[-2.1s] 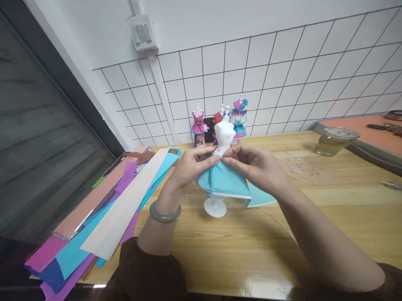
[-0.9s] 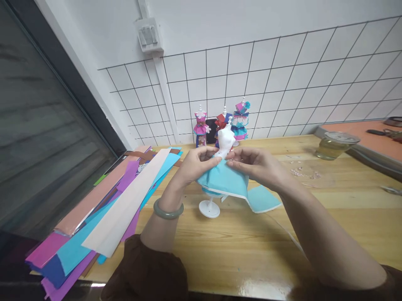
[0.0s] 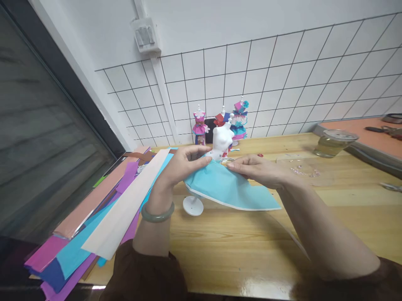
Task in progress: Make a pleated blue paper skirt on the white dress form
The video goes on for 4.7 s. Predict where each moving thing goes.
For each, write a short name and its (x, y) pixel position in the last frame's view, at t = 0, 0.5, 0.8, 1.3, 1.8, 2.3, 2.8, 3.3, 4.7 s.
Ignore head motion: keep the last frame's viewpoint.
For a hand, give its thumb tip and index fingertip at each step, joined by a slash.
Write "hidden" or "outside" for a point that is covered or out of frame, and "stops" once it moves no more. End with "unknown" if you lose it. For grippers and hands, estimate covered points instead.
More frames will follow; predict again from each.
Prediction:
left hand: (214, 159)/(216, 151) (207, 158)/(209, 149) (214, 161)/(218, 155) (214, 157)/(217, 150) (217, 157)/(218, 148) (220, 161)/(221, 147) (218, 160)/(219, 145) (218, 160)/(221, 144) (224, 156)/(225, 147)
right hand: (227, 167)/(241, 180) (220, 173)/(221, 176) (219, 168)/(222, 176) (217, 167)/(222, 167) (218, 162)/(223, 165) (221, 159)/(225, 164) (222, 161)/(223, 163) (222, 163)/(219, 164) (224, 161)/(225, 159)

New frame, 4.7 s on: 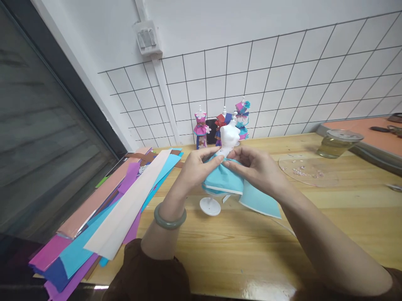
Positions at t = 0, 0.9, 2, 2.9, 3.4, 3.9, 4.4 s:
white dress form: (227, 145) (213, 144) (220, 146) (225, 148) (224, 148) (223, 145) (222, 145)
light blue paper skirt with white trim: (226, 181) (214, 167) (224, 186) (228, 186) (227, 184) (226, 180) (226, 179)
left hand: (226, 157)/(226, 148) (214, 150)/(211, 145) (214, 158)/(216, 146) (218, 158)/(220, 146) (223, 162)/(223, 147) (219, 161)/(221, 144) (218, 160)/(220, 143)
right hand: (226, 162)/(226, 160) (221, 184)/(212, 186) (229, 159)/(241, 176) (220, 164)/(227, 169) (223, 162)/(230, 169) (223, 163)/(225, 167) (224, 164)/(223, 167)

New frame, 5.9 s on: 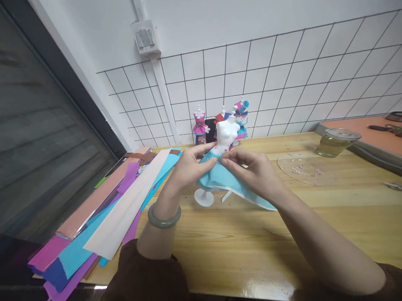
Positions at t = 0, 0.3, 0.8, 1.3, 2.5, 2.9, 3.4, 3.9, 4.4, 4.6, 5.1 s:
white dress form: (223, 144) (223, 143) (224, 144) (226, 145) (209, 143) (206, 139) (218, 146) stops
light blue paper skirt with white trim: (225, 178) (225, 178) (225, 178) (225, 179) (210, 167) (206, 166) (218, 180) stops
left hand: (219, 159)/(220, 142) (219, 159)/(220, 142) (220, 160)/(221, 143) (224, 161)/(224, 145) (210, 149)/(207, 142) (208, 147)/(206, 140) (214, 158)/(215, 144) (215, 155)/(215, 144) (218, 156)/(218, 144) (221, 159)/(220, 144) (217, 157)/(217, 142)
right hand: (224, 161)/(221, 163) (225, 161)/(220, 162) (226, 160)/(225, 160) (226, 160)/(226, 161) (218, 179)/(208, 181) (211, 187)/(209, 187) (228, 152)/(224, 167) (219, 164)/(220, 164) (221, 159)/(226, 166) (222, 159)/(227, 165) (221, 160)/(222, 165)

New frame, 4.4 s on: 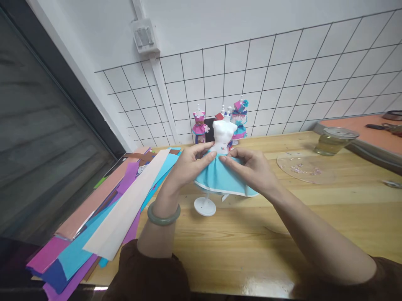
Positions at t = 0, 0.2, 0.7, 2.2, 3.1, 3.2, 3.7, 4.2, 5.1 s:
white dress form: (221, 143) (222, 144) (220, 143) (225, 144) (206, 140) (205, 141) (202, 137) (217, 145) (221, 143)
light blue paper skirt with white trim: (221, 178) (222, 177) (220, 176) (223, 177) (207, 167) (206, 167) (205, 165) (215, 178) (223, 178)
left hand: (219, 154)/(218, 143) (221, 158)/(220, 143) (217, 156)/(217, 141) (222, 156)/(221, 143) (211, 147)/(208, 145) (210, 147)/(208, 145) (206, 146)/(204, 139) (216, 156)/(215, 146) (219, 155)/(216, 142)
right hand: (221, 158)/(226, 165) (223, 158)/(227, 164) (221, 159)/(223, 164) (224, 157)/(227, 158) (217, 179)/(213, 167) (221, 172)/(215, 169) (218, 180)/(213, 174) (224, 159)/(224, 170) (222, 157)/(224, 164)

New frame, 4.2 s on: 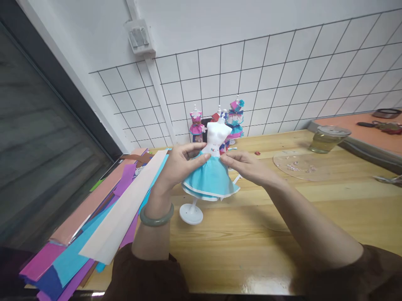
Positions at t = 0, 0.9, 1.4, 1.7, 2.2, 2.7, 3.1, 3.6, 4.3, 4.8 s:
light blue paper skirt with white trim: (212, 178) (221, 178) (221, 177) (220, 176) (219, 173) (219, 174) (220, 173) (221, 177) (222, 179) (221, 180)
left hand: (213, 156)/(212, 146) (216, 155)/(213, 142) (217, 158)/(212, 143) (216, 156)/(213, 142) (215, 156)/(212, 143) (218, 156)/(213, 143) (220, 156)/(214, 144) (219, 154)/(213, 145) (220, 156)/(219, 147) (222, 161)/(220, 147)
right hand: (221, 159)/(221, 169) (219, 157)/(221, 164) (219, 159)/(221, 164) (219, 158)/(226, 164) (222, 158)/(219, 158) (222, 156)/(223, 156) (222, 155)/(225, 156) (222, 159)/(223, 157) (222, 161)/(226, 163) (221, 161)/(226, 165)

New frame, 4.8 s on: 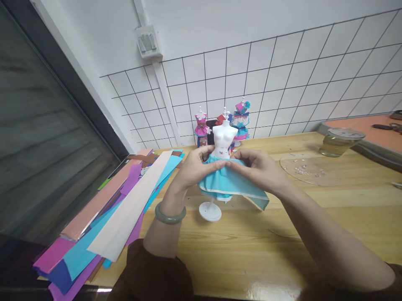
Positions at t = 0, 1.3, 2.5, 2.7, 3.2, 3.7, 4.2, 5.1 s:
white dress form: (222, 147) (218, 148) (222, 149) (220, 150) (209, 147) (202, 146) stops
light blue paper skirt with white trim: (225, 182) (224, 182) (227, 183) (226, 183) (224, 174) (210, 169) (209, 169) (210, 175)
left hand: (227, 163)/(225, 149) (222, 164)/(219, 149) (228, 165)/(227, 150) (228, 165)/(225, 151) (220, 156)/(216, 150) (211, 151)/(210, 151) (214, 154)/(212, 150) (212, 157)/(212, 147)
right hand: (226, 163)/(231, 167) (225, 169)/(222, 172) (226, 164)/(232, 166) (226, 165)/(230, 167) (236, 159)/(238, 157) (225, 169)/(220, 170) (225, 176)/(217, 178) (234, 159)/(229, 152)

